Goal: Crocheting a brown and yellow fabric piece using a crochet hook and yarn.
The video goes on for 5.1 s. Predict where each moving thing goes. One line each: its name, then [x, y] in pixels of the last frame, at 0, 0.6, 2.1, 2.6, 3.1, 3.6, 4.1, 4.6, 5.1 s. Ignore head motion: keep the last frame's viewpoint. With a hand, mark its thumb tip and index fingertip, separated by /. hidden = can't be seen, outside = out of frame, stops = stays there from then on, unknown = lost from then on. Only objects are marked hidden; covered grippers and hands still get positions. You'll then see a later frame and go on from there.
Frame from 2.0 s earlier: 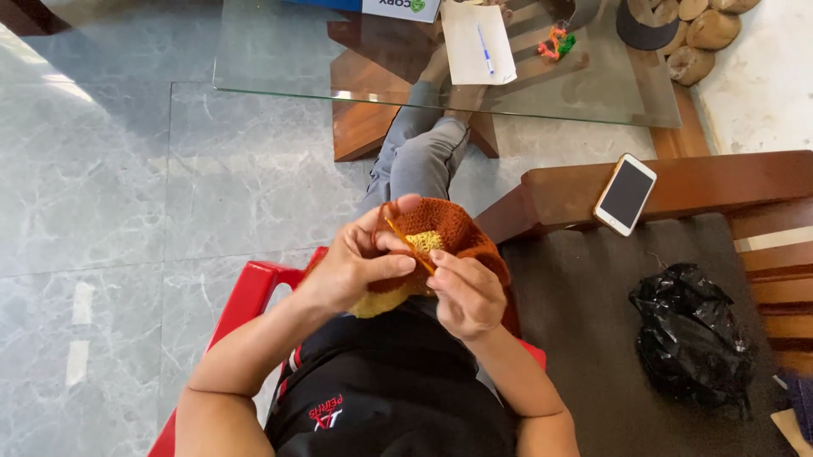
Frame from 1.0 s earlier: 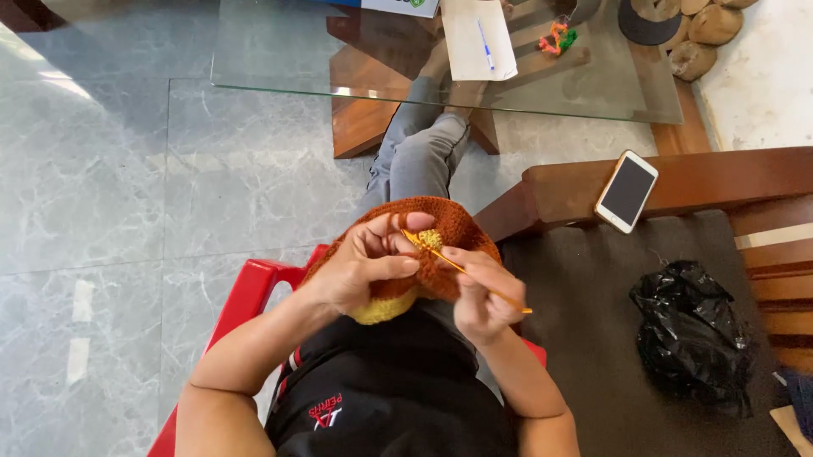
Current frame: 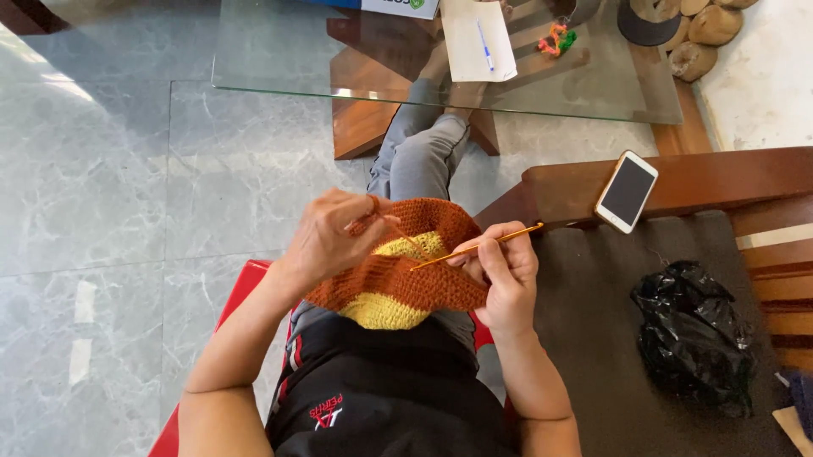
brown and yellow crochet piece: [404, 267] [416, 253] [418, 256] [421, 256] [412, 258] [405, 265] [407, 255] stops
golden crochet hook: [478, 248] [458, 258] [451, 282] [428, 264] [453, 258] [476, 260] [437, 261] [475, 274] [438, 273]
left hand: [392, 220]/[391, 228] [421, 264]/[405, 185] [409, 254]/[407, 205] [404, 247]/[398, 195] [427, 273]/[427, 232] [398, 229]/[393, 246] [423, 258]/[387, 181] [398, 267]/[401, 192] [418, 267]/[396, 195]
right hand: [487, 239]/[484, 245] [450, 257]/[449, 262] [438, 287]/[446, 285] [427, 272]/[429, 271] [454, 254]/[458, 258] [488, 254]/[490, 255] [430, 258]/[426, 259] [480, 277]/[485, 277] [432, 270]/[431, 281]

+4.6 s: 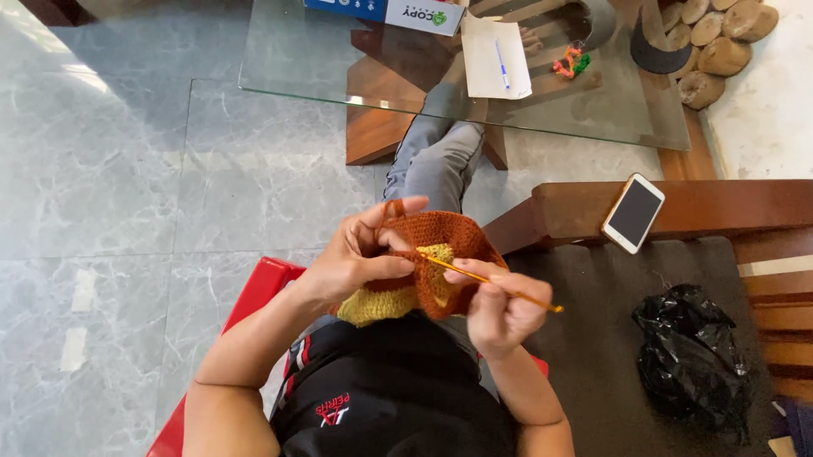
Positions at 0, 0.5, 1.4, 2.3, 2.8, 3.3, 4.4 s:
golden crochet hook: [489, 281] [452, 278] [466, 277] [448, 267] [493, 273] [469, 249] [493, 244]
left hand: [413, 270]/[419, 198] [432, 271]/[415, 200] [425, 254]/[395, 169] [441, 265]/[428, 179] [413, 262]/[424, 203] [433, 268]/[437, 222] [426, 276]/[443, 227]
right hand: [494, 283]/[498, 284] [446, 275]/[444, 285] [460, 288]/[464, 284] [446, 283]/[443, 277] [502, 274]/[496, 272] [483, 248]/[482, 245] [511, 239]/[504, 232]

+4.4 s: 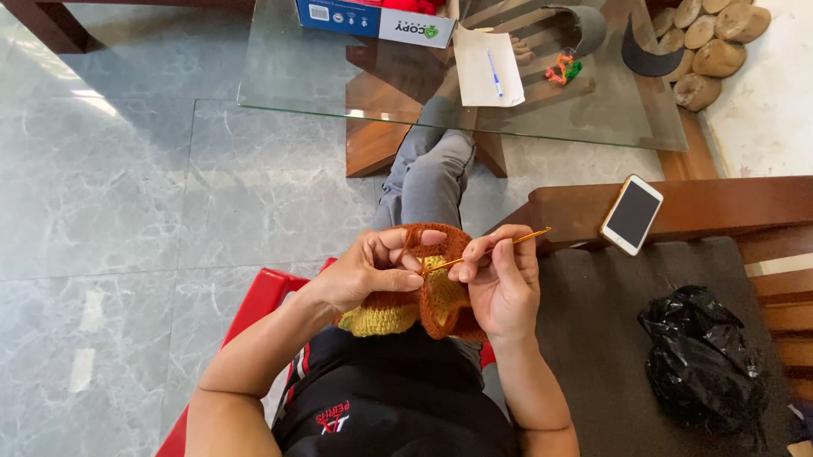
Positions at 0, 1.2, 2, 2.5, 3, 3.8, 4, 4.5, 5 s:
golden crochet hook: [488, 250] [479, 255] [486, 260] [482, 241] [470, 248] [488, 247] [490, 263] [495, 256] [468, 235]
left hand: [422, 284]/[438, 234] [428, 287]/[433, 236] [432, 285]/[433, 233] [421, 257]/[416, 222] [425, 269]/[413, 227] [420, 256]/[408, 221] [425, 253]/[425, 246] [420, 247]/[413, 216] [406, 219]/[408, 208]
right hand: [506, 244]/[499, 238] [494, 251]/[488, 245] [490, 256]/[485, 258] [495, 239]/[494, 237] [480, 244]/[483, 247] [484, 244]/[493, 246] [469, 258]/[480, 266] [482, 252]/[488, 251] [453, 232]/[453, 236]

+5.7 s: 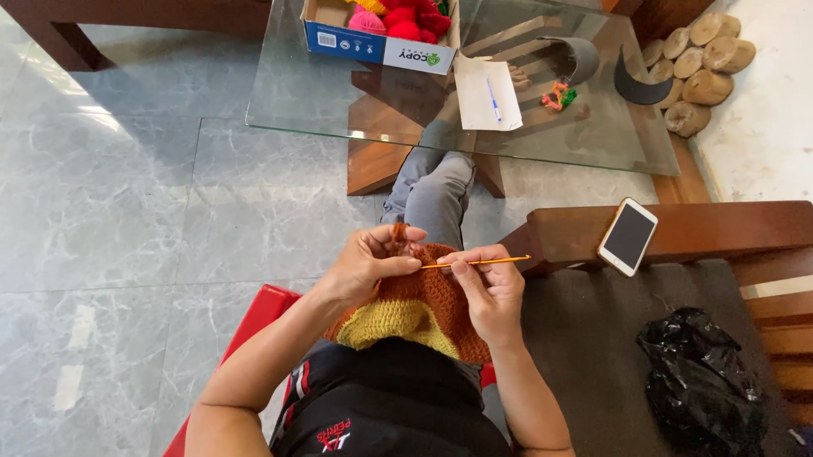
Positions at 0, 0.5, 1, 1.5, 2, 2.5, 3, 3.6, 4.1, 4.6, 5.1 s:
golden crochet hook: [474, 263] [490, 265] [487, 266] [455, 276] [469, 258] [467, 265] [481, 278] [458, 299] [486, 269] [439, 317] [492, 311]
left hand: [421, 263]/[419, 235] [426, 268]/[425, 249] [428, 268]/[424, 251] [424, 263]/[422, 241] [402, 243]/[372, 179] [353, 222]/[384, 211] [382, 244]/[376, 272] [435, 302]/[399, 207] [420, 293]/[421, 224] [425, 291]/[416, 225] [415, 289]/[419, 248]
right hand: [457, 260]/[461, 260] [479, 260]/[482, 262] [475, 262]/[479, 261] [437, 270]/[437, 264] [460, 257]/[454, 251] [469, 265]/[463, 261] [484, 279]/[477, 276] [446, 292]/[439, 287] [493, 266]/[476, 269] [430, 302]/[423, 299] [476, 292]/[456, 302]

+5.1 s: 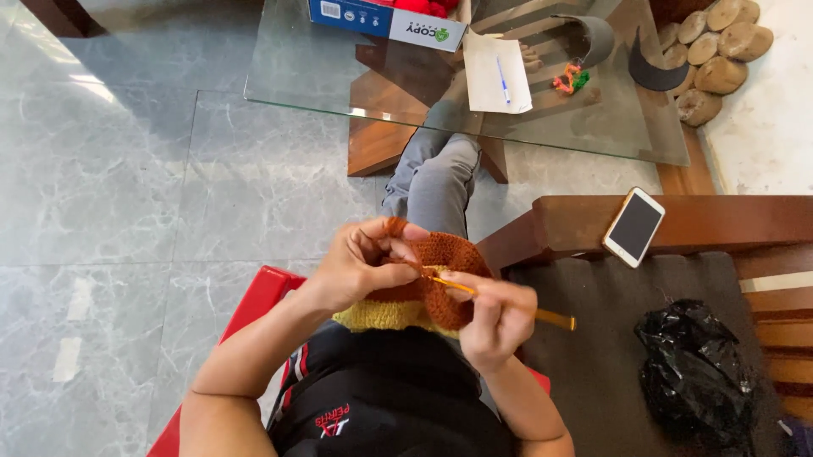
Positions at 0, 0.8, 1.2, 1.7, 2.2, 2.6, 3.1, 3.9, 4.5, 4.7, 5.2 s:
golden crochet hook: [498, 300] [482, 273] [478, 297] [475, 293] [491, 288] [449, 291] [500, 289] [486, 272] [482, 274] [492, 272] [489, 272]
left hand: [419, 275]/[424, 232] [405, 241]/[406, 198] [433, 285]/[377, 169] [428, 295]/[410, 188] [431, 284]/[424, 195] [435, 296]/[424, 204] [414, 289]/[433, 229] [384, 219]/[388, 231] [388, 254]/[433, 243] [425, 277]/[434, 215] [424, 280]/[434, 229]
right hand: [482, 280]/[460, 289] [475, 270]/[469, 274] [457, 287]/[457, 291] [462, 281]/[457, 278] [482, 285]/[473, 285] [442, 290]/[440, 288] [499, 286]/[493, 287] [489, 269]/[482, 269] [483, 273]/[475, 274] [487, 271]/[480, 267] [478, 269]/[476, 264]

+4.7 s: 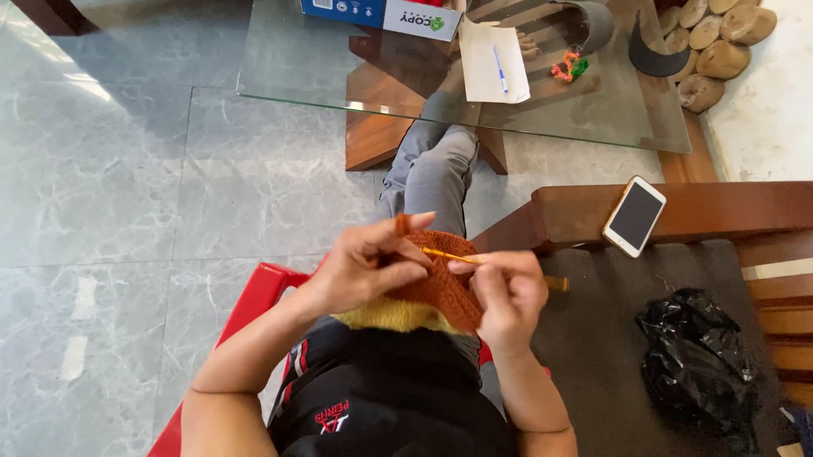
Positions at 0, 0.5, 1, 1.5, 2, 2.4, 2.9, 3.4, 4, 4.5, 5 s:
golden crochet hook: [490, 267] [487, 266] [484, 289] [450, 292] [491, 282] [436, 283] [500, 285] [446, 288] [496, 294] [499, 290] [476, 266]
left hand: [422, 272]/[431, 209] [422, 275]/[431, 223] [413, 261]/[420, 244] [423, 272]/[426, 237] [428, 279]/[414, 194] [429, 283]/[396, 185] [416, 275]/[425, 221] [435, 284]/[416, 198] [411, 291]/[432, 229] [412, 297]/[437, 247] [440, 288]/[442, 227]
right hand: [486, 265]/[479, 261] [477, 264]/[474, 259] [462, 276]/[455, 273] [436, 289]/[434, 289] [486, 276]/[472, 275] [445, 280]/[439, 273] [498, 276]/[485, 276] [438, 286]/[435, 287] [489, 293]/[478, 288] [494, 288]/[480, 285] [478, 263]/[470, 261]

